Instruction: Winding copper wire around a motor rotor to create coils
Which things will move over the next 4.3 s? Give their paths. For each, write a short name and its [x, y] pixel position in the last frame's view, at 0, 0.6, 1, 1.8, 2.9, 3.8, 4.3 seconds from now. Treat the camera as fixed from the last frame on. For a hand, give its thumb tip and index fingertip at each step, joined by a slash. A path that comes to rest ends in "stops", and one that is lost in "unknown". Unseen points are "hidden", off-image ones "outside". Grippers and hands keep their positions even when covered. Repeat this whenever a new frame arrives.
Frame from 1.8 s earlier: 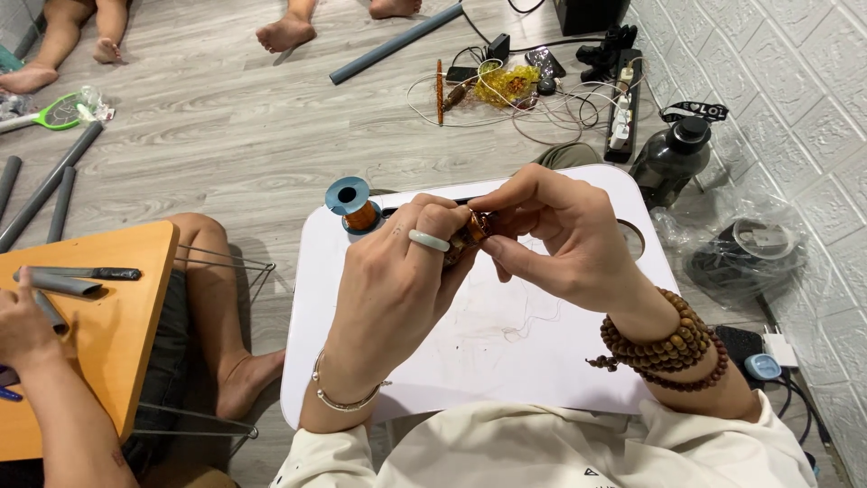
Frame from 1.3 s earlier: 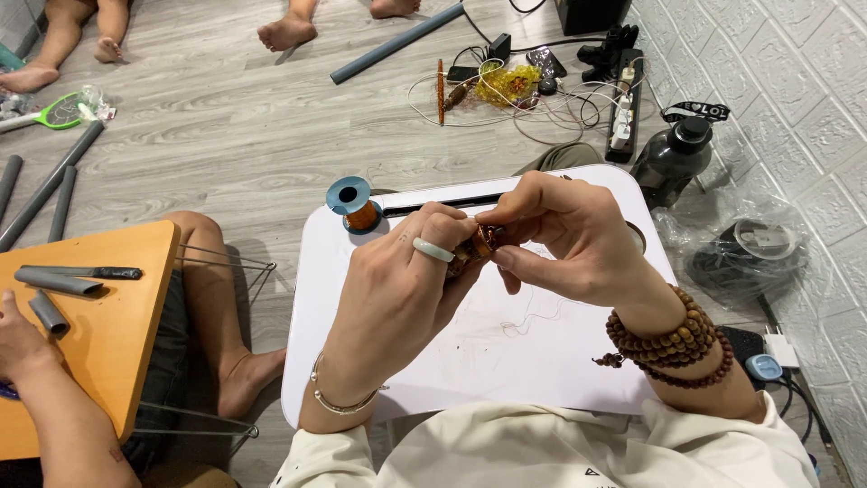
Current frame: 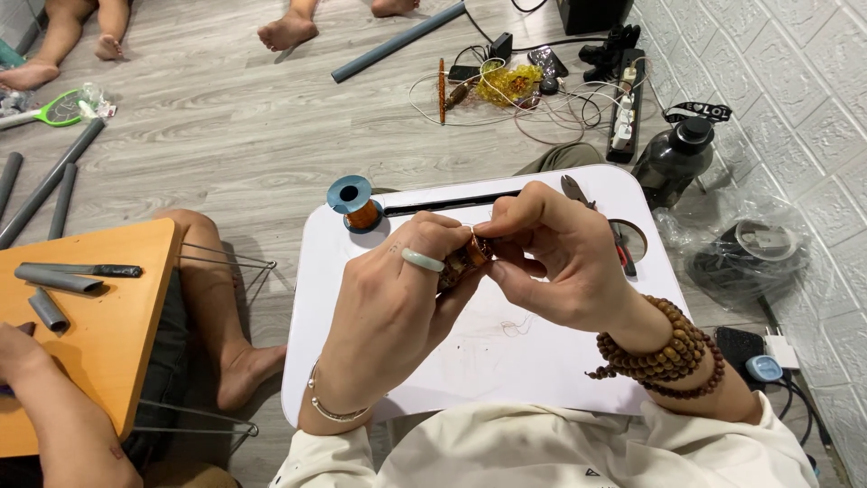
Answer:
motor rotor with copper windings: [463, 260] [458, 277] [465, 290] [479, 286] [450, 277] [444, 254] [448, 255]
thin copper wire strand: [512, 323] [514, 328] [515, 332] [512, 328] [536, 334] [542, 341] [543, 349]
left hand: [481, 273]/[463, 239] [484, 302]/[465, 253] [485, 318]/[475, 264] [496, 304]/[486, 254] [473, 301]/[462, 247] [458, 277]/[487, 226] [461, 280]/[486, 237]
right hand: [495, 278]/[488, 234] [503, 293]/[487, 246] [508, 301]/[504, 261] [509, 298]/[515, 262] [493, 262]/[473, 236] [502, 273]/[495, 263] [498, 278]/[494, 265]

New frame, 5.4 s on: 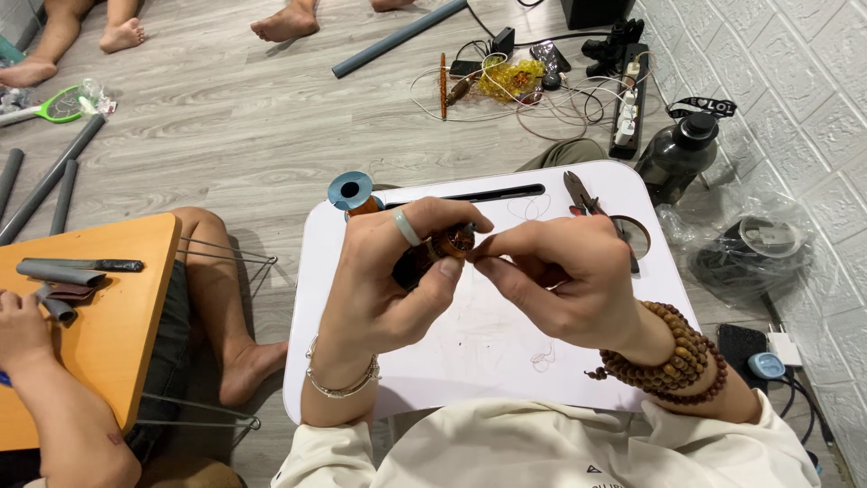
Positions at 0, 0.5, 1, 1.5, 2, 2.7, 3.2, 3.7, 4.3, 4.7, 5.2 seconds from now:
motor rotor with copper windings: [442, 248] [433, 225] [428, 221] [414, 218] [410, 226] [409, 230] [434, 228] [432, 230] [444, 233] [463, 224] [440, 234]
thin copper wire strand: [542, 342] [529, 311] [522, 302] [514, 290] [507, 280] [511, 262] [512, 280] [505, 294] [504, 298] [526, 218] [484, 237]
left hand: [452, 277]/[481, 229] [448, 246]/[470, 198] [441, 244]/[467, 202] [427, 242]/[445, 213] [423, 260]/[443, 221] [421, 269]/[452, 214] [447, 248]/[478, 203] [439, 252]/[476, 218] [457, 262]/[477, 241] [470, 252]/[488, 234] [445, 262]/[458, 189]
right hand: [486, 270]/[482, 263] [497, 251]/[490, 221] [508, 207]/[508, 164] [612, 267]/[564, 264] [480, 234]/[505, 247] [508, 263]/[546, 283] [532, 307]/[569, 328] [514, 330]/[552, 352] [517, 346]/[565, 374] [564, 263]/[562, 237] [494, 243]/[507, 251]

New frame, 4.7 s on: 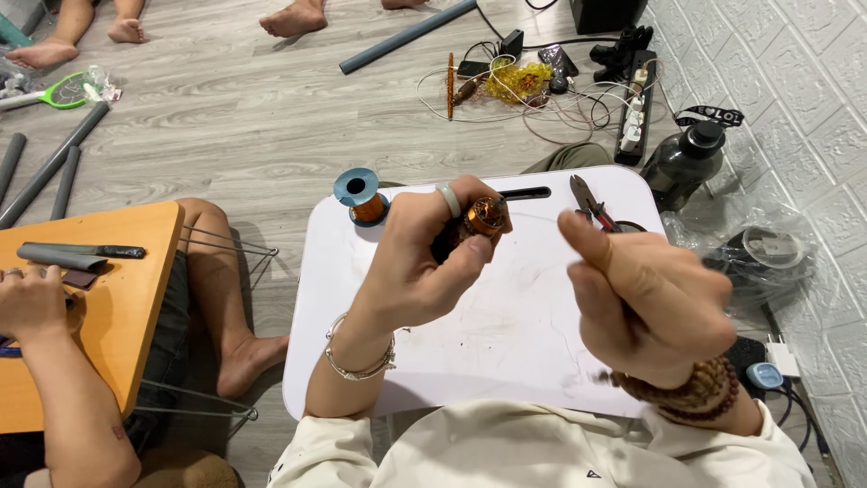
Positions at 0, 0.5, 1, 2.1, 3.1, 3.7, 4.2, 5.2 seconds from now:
motor rotor with copper windings: [475, 222] [453, 232] [462, 227] [462, 232] [463, 244] [469, 247] [466, 248] [467, 256]
thin copper wire strand: [539, 218] [494, 236] [506, 250] [503, 264] [510, 271] [510, 276] stops
left hand: [481, 251]/[500, 233] [456, 260]/[472, 187] [465, 253]/[487, 200] [465, 261]/[493, 227] [463, 281]/[493, 237] [467, 275]/[496, 240] [466, 276]/[500, 251] [473, 287]/[500, 254]
right hand: [576, 264]/[577, 238] [505, 242]/[518, 251] [511, 261]/[529, 281] [505, 269]/[523, 288] [510, 280]/[524, 298] [507, 286]/[525, 306] [515, 279]/[533, 297] [521, 289]/[535, 302]

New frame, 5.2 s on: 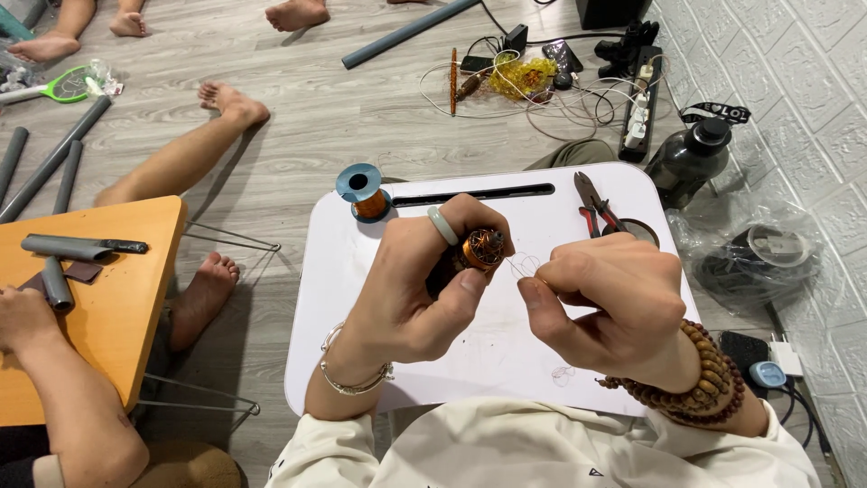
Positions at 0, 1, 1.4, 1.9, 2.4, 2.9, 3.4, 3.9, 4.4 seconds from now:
motor rotor with copper windings: [473, 253] [487, 253] [491, 273] [504, 276] [519, 273] [520, 274] [523, 272] [513, 270] [511, 296]
thin copper wire strand: [522, 272] [533, 275] [546, 284] [556, 287] [561, 284] [557, 281] [555, 283] [548, 278] [581, 314]
left hand: [479, 285]/[506, 252] [480, 269]/[524, 253] [486, 268]/[542, 244] [501, 285]/[549, 245] [516, 296]/[551, 253] [518, 297]/[547, 246] [505, 294]/[549, 246] [500, 291]/[543, 254] [504, 321]/[537, 245]
right hand: [527, 287]/[540, 300] [544, 293]/[559, 311] [563, 304]/[582, 313] [559, 305]/[582, 315] [557, 298]/[592, 315] [553, 297]/[595, 317] [549, 301]/[585, 310] [544, 298]/[579, 311] [536, 254]/[570, 271]

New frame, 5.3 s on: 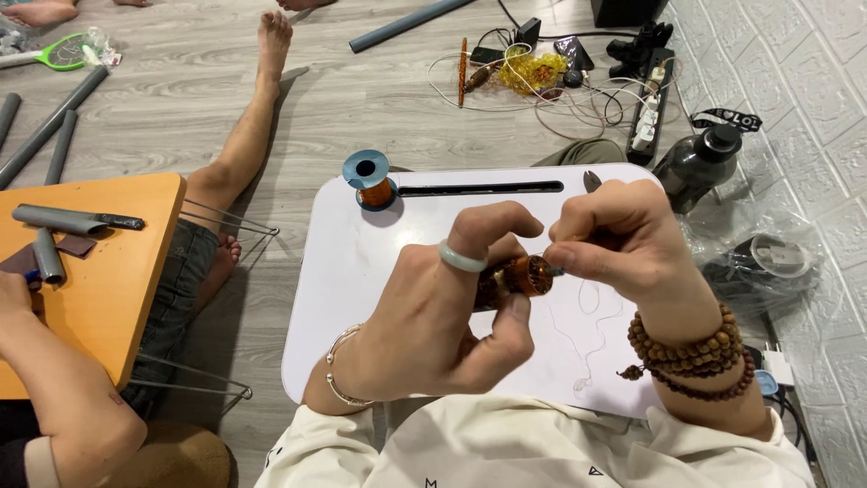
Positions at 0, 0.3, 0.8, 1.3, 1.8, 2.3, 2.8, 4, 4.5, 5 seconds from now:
motor rotor with copper windings: [512, 279] [504, 266] [498, 250] [497, 255] [495, 259] [492, 262] [491, 261] [429, 230] [426, 232] [441, 172]
thin copper wire strand: [585, 305] [572, 298] [568, 297] [568, 300] [568, 302] [568, 302] [565, 304] hidden hidden [487, 256]
left hand: [506, 303]/[529, 221] [498, 291]/[525, 217] [495, 276]/[539, 237] [496, 283]/[538, 237] [498, 285]/[538, 249] [500, 287]/[534, 251] [490, 288]/[531, 250] [420, 256]/[378, 271] [405, 278]/[374, 279] [447, 202]/[470, 173]
right hand: [556, 260]/[579, 272] [547, 249]/[549, 262] [545, 242]/[551, 255] [544, 245]/[554, 258] [543, 248]/[558, 266] [538, 250]/[556, 267] [534, 251]/[551, 267] [460, 248]/[449, 247] [457, 250]/[450, 229] [490, 198]/[491, 220]

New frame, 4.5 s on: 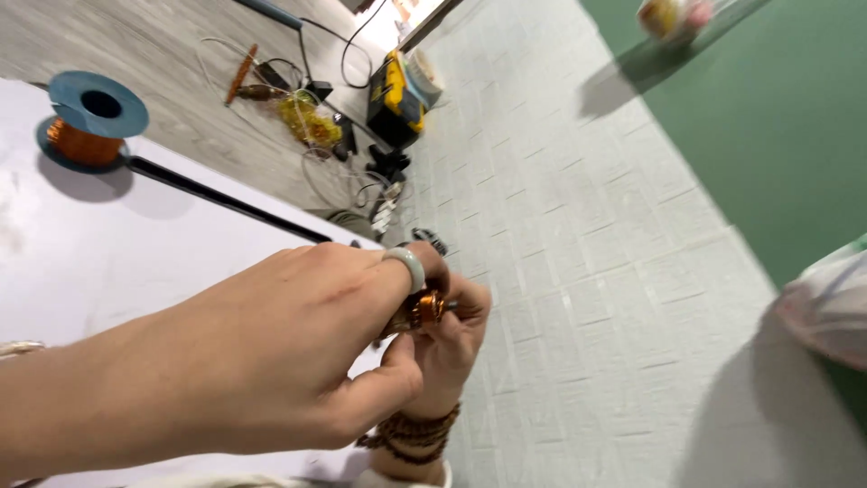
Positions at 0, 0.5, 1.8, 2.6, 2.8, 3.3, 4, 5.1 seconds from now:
motor rotor with copper windings: [415, 312] [425, 268] [447, 321] [480, 288] [490, 286] [507, 311] [519, 353] [501, 364]
thin copper wire strand: hidden [471, 327] hidden [550, 337] [548, 337] [571, 350] [547, 328] [531, 336]
left hand: [397, 357]/[368, 358] [432, 295]/[451, 267] [460, 336]/[464, 295] [492, 306]/[502, 273] [494, 306]/[514, 271] [508, 331]/[517, 304] [531, 367]/[543, 365] [503, 380]/[517, 378]
right hand: [444, 319]/[437, 297] [472, 275]/[474, 292] [482, 347]/[521, 347] [525, 300]/[537, 312] [536, 292]/[541, 301] [551, 296]/[546, 293] [554, 317]/[565, 306] [534, 331]/[555, 327]

